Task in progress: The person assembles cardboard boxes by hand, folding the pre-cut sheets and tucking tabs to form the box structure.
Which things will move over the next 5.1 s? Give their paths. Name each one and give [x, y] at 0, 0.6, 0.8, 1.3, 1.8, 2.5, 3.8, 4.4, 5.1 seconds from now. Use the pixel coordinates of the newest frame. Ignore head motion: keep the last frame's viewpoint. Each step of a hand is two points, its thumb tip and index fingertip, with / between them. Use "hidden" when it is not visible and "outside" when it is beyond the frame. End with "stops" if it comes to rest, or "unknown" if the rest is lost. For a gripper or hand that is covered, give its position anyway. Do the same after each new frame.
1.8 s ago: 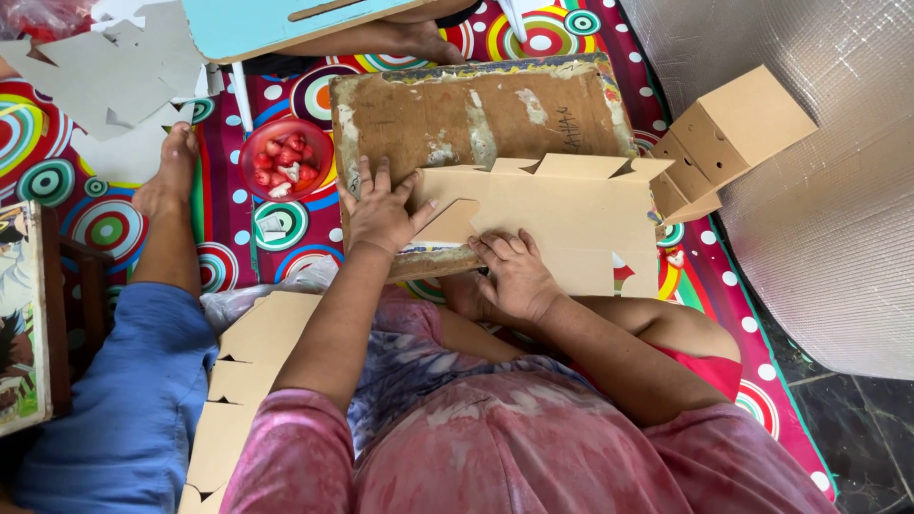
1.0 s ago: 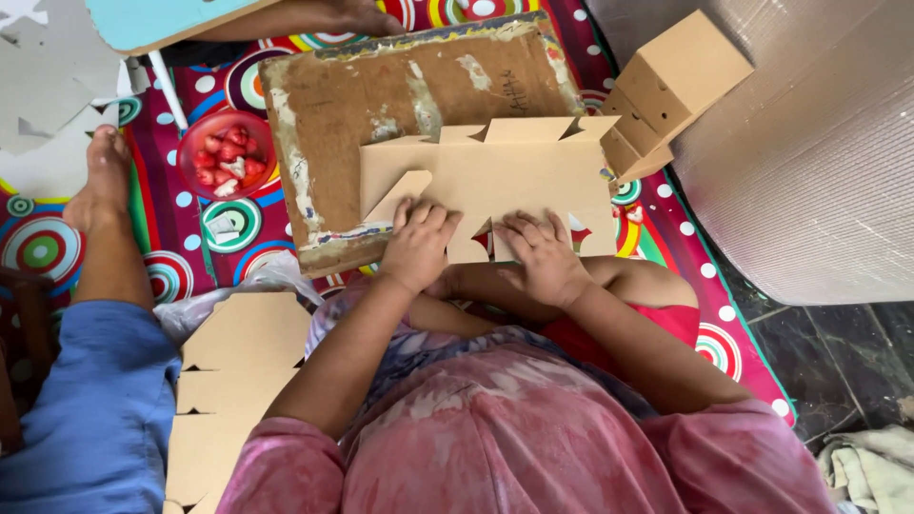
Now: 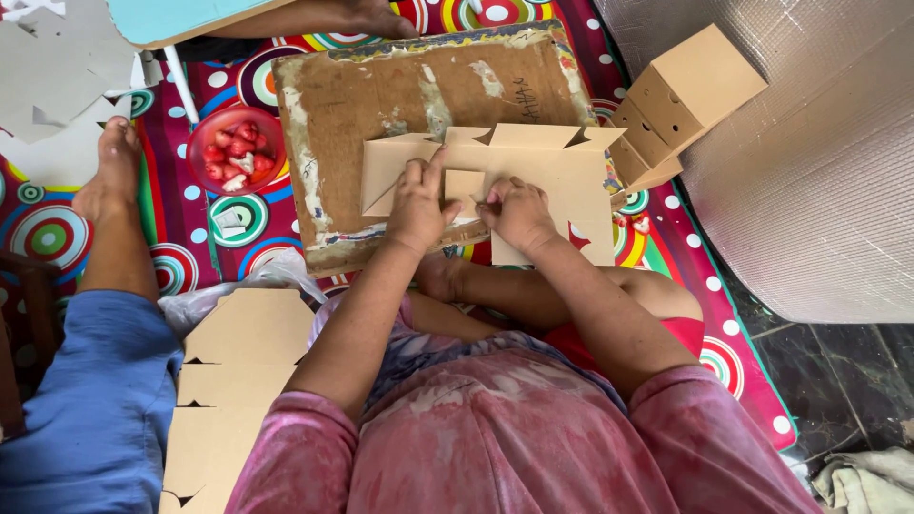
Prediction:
brown pre-cut cardboard box sheet: [488, 171] [489, 169] [488, 172] [488, 174] [487, 170] [446, 162] [446, 157] [445, 163] [430, 166]
left hand: [460, 206]/[442, 149] [466, 242]/[455, 211] [467, 241]/[451, 212] [467, 241]/[452, 211] [489, 239]/[509, 211] [459, 222]/[467, 210] [484, 236]/[474, 207] [484, 239]/[474, 208] [502, 248]/[505, 222]
right hand: [480, 212]/[490, 205] [484, 212]/[491, 206] [476, 220]/[473, 211] [491, 241]/[493, 221] [539, 270]/[548, 213] [518, 225]/[519, 211] [491, 240]/[488, 208] [496, 237]/[498, 211] [550, 232]/[537, 228]

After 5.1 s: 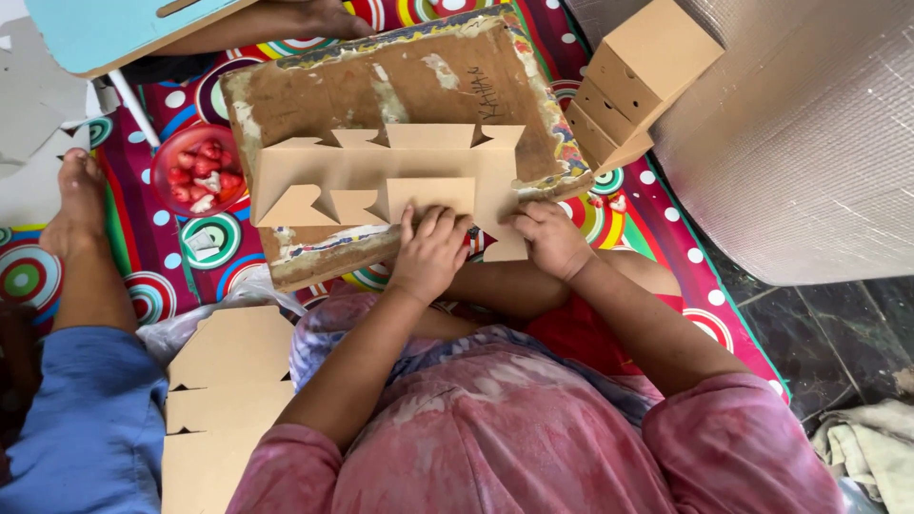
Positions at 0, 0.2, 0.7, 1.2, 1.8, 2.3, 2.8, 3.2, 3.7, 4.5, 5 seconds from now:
brown pre-cut cardboard box sheet: [386, 171] [390, 165] [383, 158] [378, 174] [377, 177] [376, 174] [384, 172] [385, 177] [385, 180] [390, 196] [391, 198]
left hand: [469, 246]/[469, 220] [486, 220]/[475, 207] [482, 201]/[475, 192] [477, 187]/[467, 174] [474, 184]/[467, 174] [472, 181]/[467, 171] [312, 249]/[263, 231] [321, 246]/[279, 219] [415, 202]/[407, 171] [435, 221]/[432, 219] [442, 222]/[440, 219]
right hand: [515, 225]/[502, 223] [520, 221]/[506, 212] [505, 193]/[516, 186] [494, 182]/[512, 140] [482, 207]/[484, 181] [479, 205]/[479, 181] [523, 154]/[529, 144] [516, 167]/[521, 160] [520, 204]/[520, 199] [478, 215]/[488, 211] [488, 220]/[491, 219]

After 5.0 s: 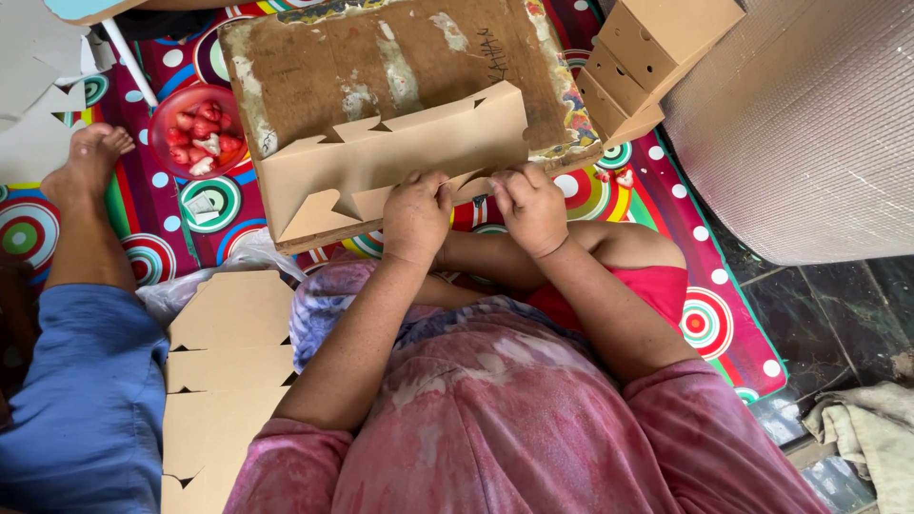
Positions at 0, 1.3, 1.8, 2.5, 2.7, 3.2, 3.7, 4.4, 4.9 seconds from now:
brown pre-cut cardboard box sheet: [396, 156] [404, 156] [408, 158] [432, 122] [416, 125] stops
left hand: [447, 183]/[445, 181] [454, 195]/[447, 194] [463, 204]/[449, 201] [459, 183]/[452, 181] [451, 169]/[447, 172] [456, 157]/[454, 163] [464, 161]/[452, 167] [462, 151]/[449, 166] [465, 153]/[452, 164]
right hand: [494, 180]/[497, 180] [492, 177]/[498, 175] [495, 194]/[506, 198] [500, 177]/[503, 174] [490, 164]/[498, 162] [490, 148]/[478, 150] [520, 162]/[520, 141] [503, 162]/[503, 155] [508, 158]/[516, 161]

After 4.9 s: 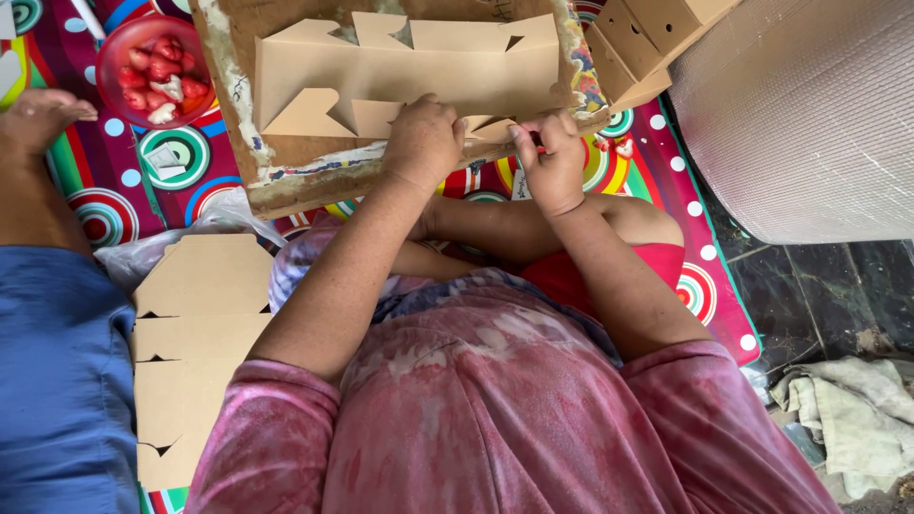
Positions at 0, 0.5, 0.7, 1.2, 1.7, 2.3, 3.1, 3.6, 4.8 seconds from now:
brown pre-cut cardboard box sheet: [410, 76] [410, 76] [411, 74] [413, 70] [415, 70] [416, 72] [418, 69] [422, 73] [432, 66]
left hand: [466, 118]/[451, 130] [467, 123]/[456, 139] [464, 120]/[460, 125] [449, 135]/[455, 138] [447, 129]/[449, 137] [391, 116]/[373, 66] [437, 118]/[434, 118] [430, 128]/[437, 119] [439, 109]/[425, 122]
right hand: [514, 127]/[523, 131] [510, 126]/[511, 127] [507, 125]/[505, 123] [494, 114]/[492, 114] [469, 110]/[481, 114] [482, 122]/[471, 97] [476, 119]/[465, 109] stops

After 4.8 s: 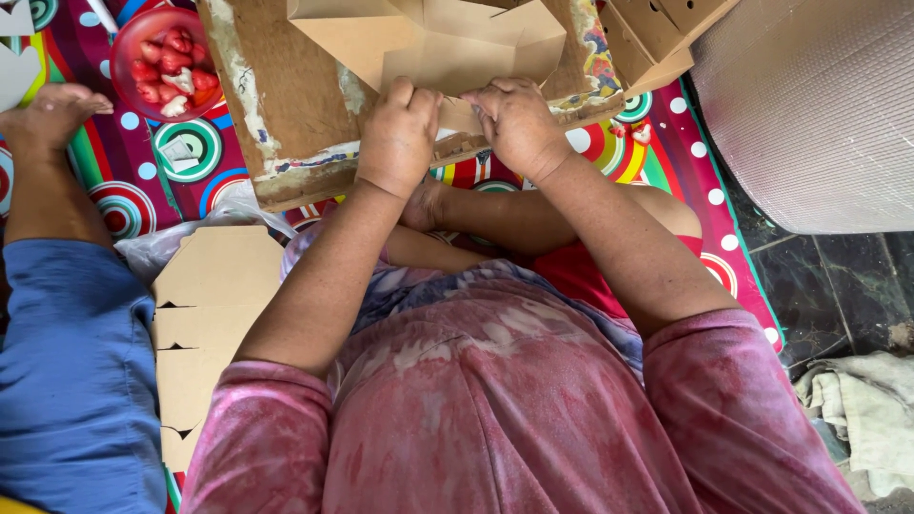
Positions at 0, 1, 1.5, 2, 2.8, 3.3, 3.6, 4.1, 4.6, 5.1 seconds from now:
brown pre-cut cardboard box sheet: [431, 50] [431, 47] [428, 51] [431, 50] [435, 42] [446, 43] [444, 36] [441, 44] [439, 47] [439, 39]
left hand: [439, 96]/[425, 109] [438, 96]/[426, 104] [443, 108]/[441, 100] [446, 110]/[438, 112] [441, 110]/[437, 118] [429, 110]/[437, 117] [438, 96]/[452, 74] [413, 123]/[375, 78] [432, 113]/[426, 85] [427, 110]/[423, 124]
right hand: [482, 109]/[461, 97] [465, 112]/[480, 122] [465, 100]/[477, 118] [464, 103]/[476, 118] [476, 113]/[476, 122] [486, 111]/[465, 108] [459, 108]/[451, 84] [439, 113]/[440, 77] [455, 109]/[461, 119] [504, 108]/[497, 104]

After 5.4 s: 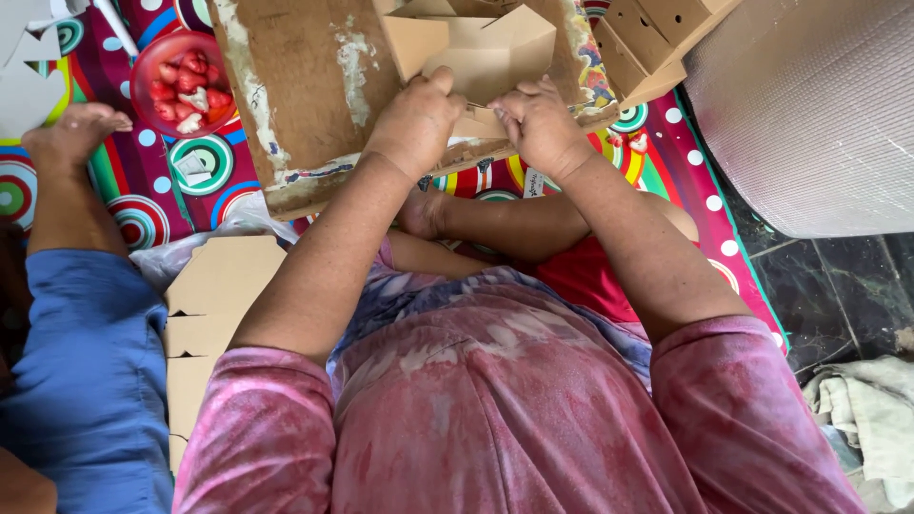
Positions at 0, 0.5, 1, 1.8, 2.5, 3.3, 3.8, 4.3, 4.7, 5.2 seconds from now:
brown pre-cut cardboard box sheet: [456, 54] [453, 47] [466, 55] [490, 64] [494, 57] [491, 53] [493, 48] [469, 44] [468, 32] [500, 31]
left hand: [429, 125]/[449, 118] [440, 125]/[444, 130] [415, 136]/[393, 97] [438, 128]/[429, 95] [537, 162]/[467, 137] [529, 158]/[466, 130] [530, 150]/[463, 124] [461, 148]/[413, 109] [465, 130]/[418, 94] [438, 92]/[422, 58]
right hand: [497, 113]/[492, 112] [481, 122]/[472, 109] [473, 101]/[468, 105] [460, 111]/[465, 116] [481, 120]/[484, 116] [479, 113]/[481, 111] [475, 112]/[477, 103] [440, 101]/[444, 86] [439, 94]/[445, 86] [627, 84]/[613, 61]

